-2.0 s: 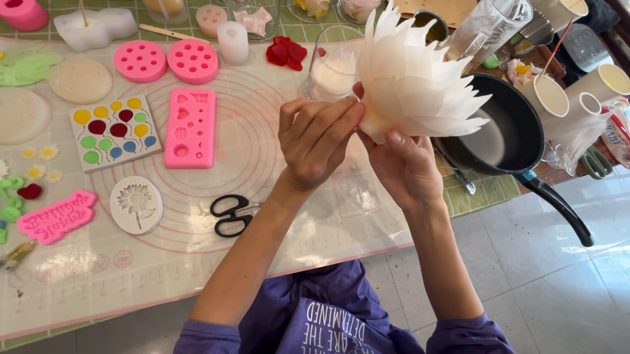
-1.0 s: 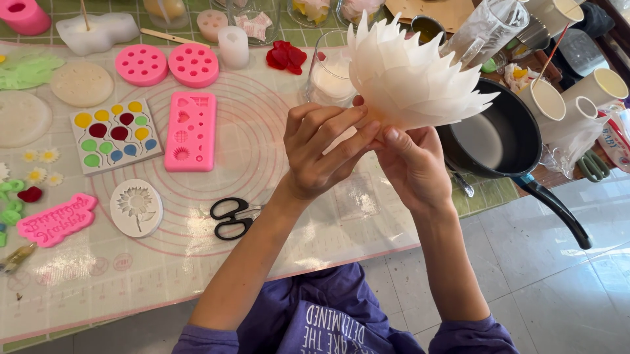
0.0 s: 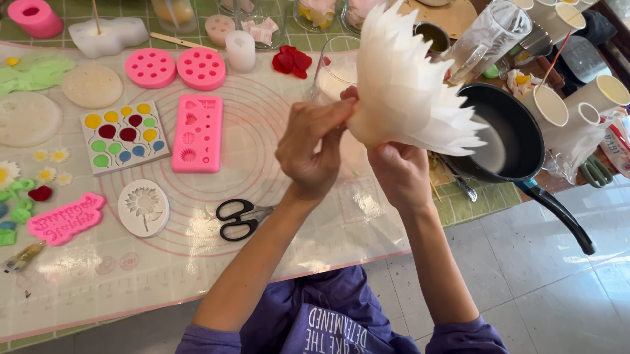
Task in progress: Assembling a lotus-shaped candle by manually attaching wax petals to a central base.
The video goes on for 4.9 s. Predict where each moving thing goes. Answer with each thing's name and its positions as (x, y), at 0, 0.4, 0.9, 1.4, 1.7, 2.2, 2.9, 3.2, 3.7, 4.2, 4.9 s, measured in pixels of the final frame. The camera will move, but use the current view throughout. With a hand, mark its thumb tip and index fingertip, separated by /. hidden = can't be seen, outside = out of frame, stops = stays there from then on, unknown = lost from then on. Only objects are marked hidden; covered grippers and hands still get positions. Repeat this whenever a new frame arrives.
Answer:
white wax lotus candle: (406, 93) (406, 82) (425, 69) (413, 85) (417, 83) (436, 82) (442, 90) (442, 88) (443, 90) (440, 92) (414, 88)
left hand: (346, 113)/(345, 106) (346, 105)/(344, 90) (381, 127)/(382, 105) (375, 135)/(374, 125) (388, 136)/(377, 126) (396, 147)/(376, 133) (395, 153)/(376, 108) (399, 156)/(369, 83) (399, 152)/(377, 85) (400, 154)/(370, 77) (375, 140)/(346, 66)
right hand: (379, 149)/(366, 94) (376, 125)/(372, 85) (406, 109)/(390, 84) (399, 129)/(391, 94) (396, 131)/(394, 98) (447, 121)/(396, 94) (440, 141)/(398, 112) (443, 139)/(397, 112) (440, 141)/(398, 106) (441, 138)/(394, 118) (411, 129)/(373, 105)

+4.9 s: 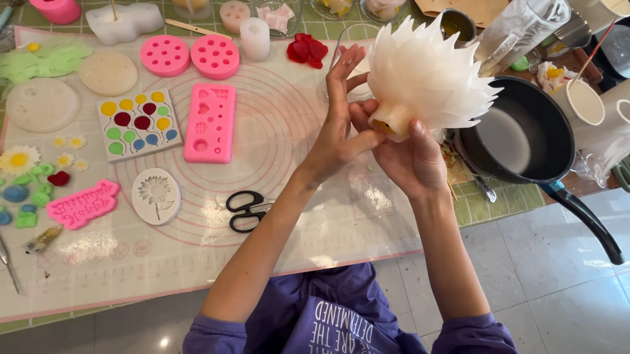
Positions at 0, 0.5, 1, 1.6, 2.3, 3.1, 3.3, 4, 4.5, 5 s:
white wax lotus candle: (423, 81) (420, 82) (436, 77) (427, 79) (424, 79) (413, 79) (410, 79) (443, 87) (524, 102) (557, 92)
left hand: (381, 134)/(352, 56) (386, 129)/(359, 52) (383, 108)/(377, 112) (376, 109)/(373, 108) (387, 114)/(384, 91) (382, 131)/(395, 112) (381, 130)/(395, 111) (349, 83)/(353, 87) (443, 125)/(439, 119) (505, 148)/(494, 141)
right hand: (418, 124)/(379, 97) (414, 120)/(384, 95) (418, 106)/(396, 83) (411, 109)/(388, 84) (428, 115)/(398, 87) (421, 125)/(385, 94) (419, 123)/(381, 96) (425, 136)/(404, 94) (490, 145)/(466, 94) (573, 143)/(515, 116)

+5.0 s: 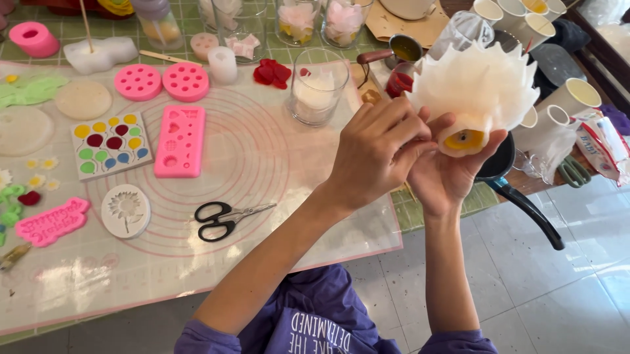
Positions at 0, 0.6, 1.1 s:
white wax lotus candle: (472, 96) (472, 106) (466, 136)
left hand: (432, 146)/(420, 140) (436, 152)/(419, 138) (360, 147)/(349, 159)
right hand: (502, 141)/(450, 121) (489, 154)/(441, 135) (442, 178)/(426, 130)

